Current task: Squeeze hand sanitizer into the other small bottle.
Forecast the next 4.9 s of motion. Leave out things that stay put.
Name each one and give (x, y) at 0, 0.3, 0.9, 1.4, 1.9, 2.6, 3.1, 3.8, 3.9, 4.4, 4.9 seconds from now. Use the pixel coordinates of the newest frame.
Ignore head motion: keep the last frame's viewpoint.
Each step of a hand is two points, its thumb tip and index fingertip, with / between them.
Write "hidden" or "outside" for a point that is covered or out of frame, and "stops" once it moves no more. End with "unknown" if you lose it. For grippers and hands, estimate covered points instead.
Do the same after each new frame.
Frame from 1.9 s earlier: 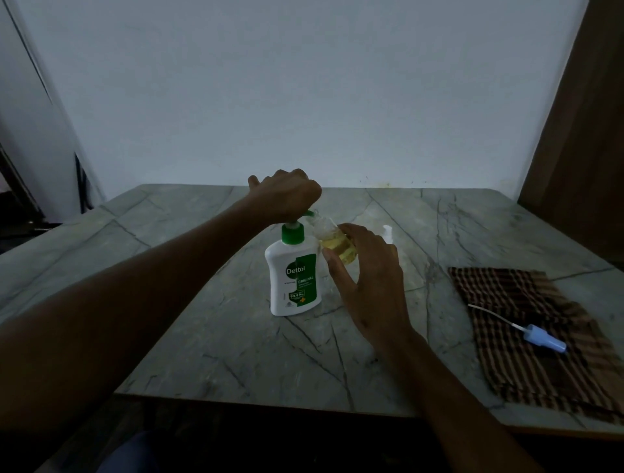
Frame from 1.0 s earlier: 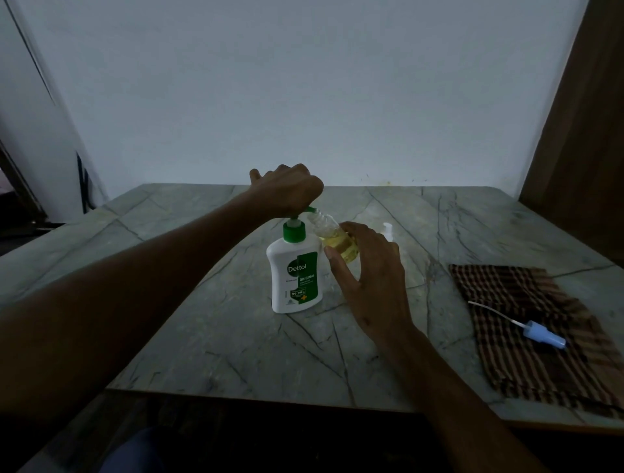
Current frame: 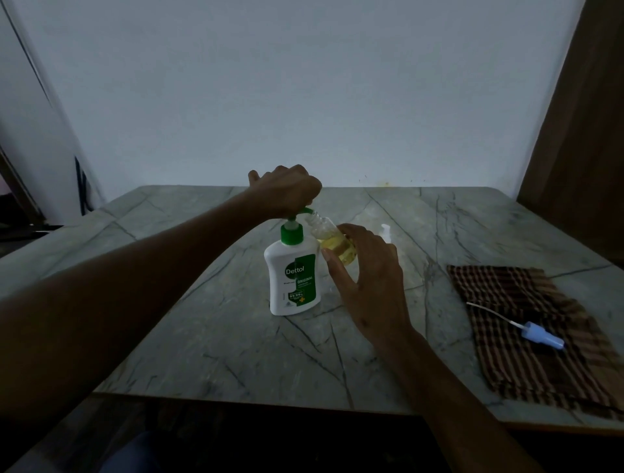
left hand: (306, 191)/(298, 202) (305, 203)/(303, 212) (304, 202)/(301, 207) (305, 204)/(302, 209) (309, 203)/(304, 210) (309, 198)/(304, 209) (310, 198)/(303, 209) (310, 198)/(306, 206) (307, 204)/(304, 208) (309, 202)/(307, 209) (310, 189)/(312, 203)

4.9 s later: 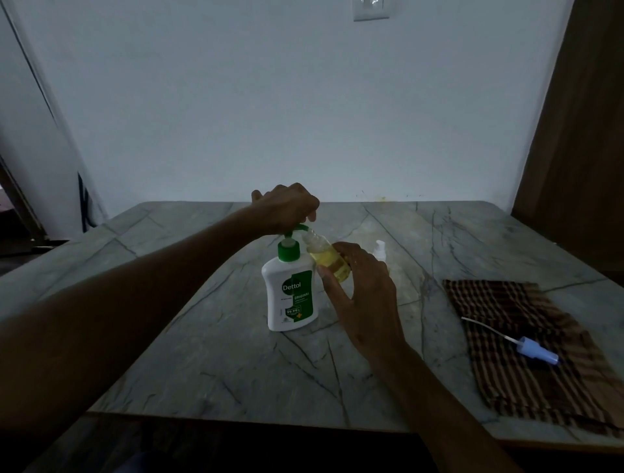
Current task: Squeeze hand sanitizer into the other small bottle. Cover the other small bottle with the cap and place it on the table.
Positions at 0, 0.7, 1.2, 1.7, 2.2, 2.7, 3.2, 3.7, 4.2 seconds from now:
small clear bottle of yellow liquid: (328, 257) (332, 269) (351, 322) stops
blue spray cap with dip tube: (533, 350) (533, 350) (533, 350) (533, 350) (526, 349) (412, 287) (391, 275) (339, 287) (335, 293)
left hand: (307, 206)/(309, 220) (300, 195)/(296, 208) (302, 250)/(305, 238) (354, 334)/(343, 313) (360, 338)/(349, 322) (355, 337)/(349, 329) (356, 332)/(347, 326) (355, 333)/(347, 314) (354, 331)/(344, 316)
right hand: (325, 267)/(335, 248) (328, 276)/(339, 269) (348, 331)/(364, 326) (501, 294)/(487, 312) (521, 357)/(518, 344) (419, 299)/(408, 280) (398, 281)/(391, 266) (357, 290)/(337, 284) (354, 299)/(336, 292)

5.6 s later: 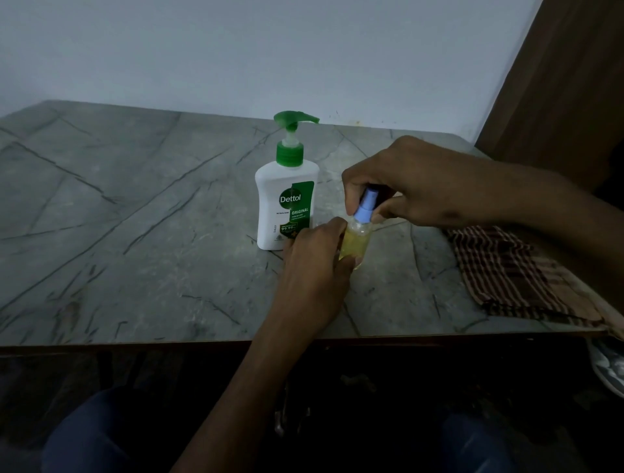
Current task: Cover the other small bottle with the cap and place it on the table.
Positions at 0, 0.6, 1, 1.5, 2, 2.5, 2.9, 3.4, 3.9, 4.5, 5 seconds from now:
small clear bottle of yellow liquid: (355, 244) (355, 244) (355, 246) (357, 245) (357, 243) (357, 245) (358, 245) (358, 244) (361, 245) (352, 219) (354, 208)
blue spray cap with dip tube: (366, 208) (364, 208) (365, 201) (367, 213) (368, 206) (366, 208) (366, 207) (368, 210) (365, 211) (355, 189) (354, 178)
left hand: (357, 252)/(349, 243) (358, 250)/(350, 240) (357, 251)/(348, 234) (361, 253)/(353, 248) (356, 253)/(350, 237) (357, 250)/(351, 235) (356, 255)/(350, 238) (359, 256)/(353, 250) (364, 255)/(360, 251) (350, 229)/(344, 221) (352, 217)/(340, 199)
right hand: (372, 218)/(359, 215) (360, 225)/(364, 218) (342, 222)/(375, 216) (376, 223)/(364, 216) (343, 226)/(367, 215) (352, 220)/(363, 214) (345, 221)/(365, 214) (367, 225)/(377, 206) (386, 262)/(390, 238) (370, 209)/(389, 182) (370, 214)/(382, 195)

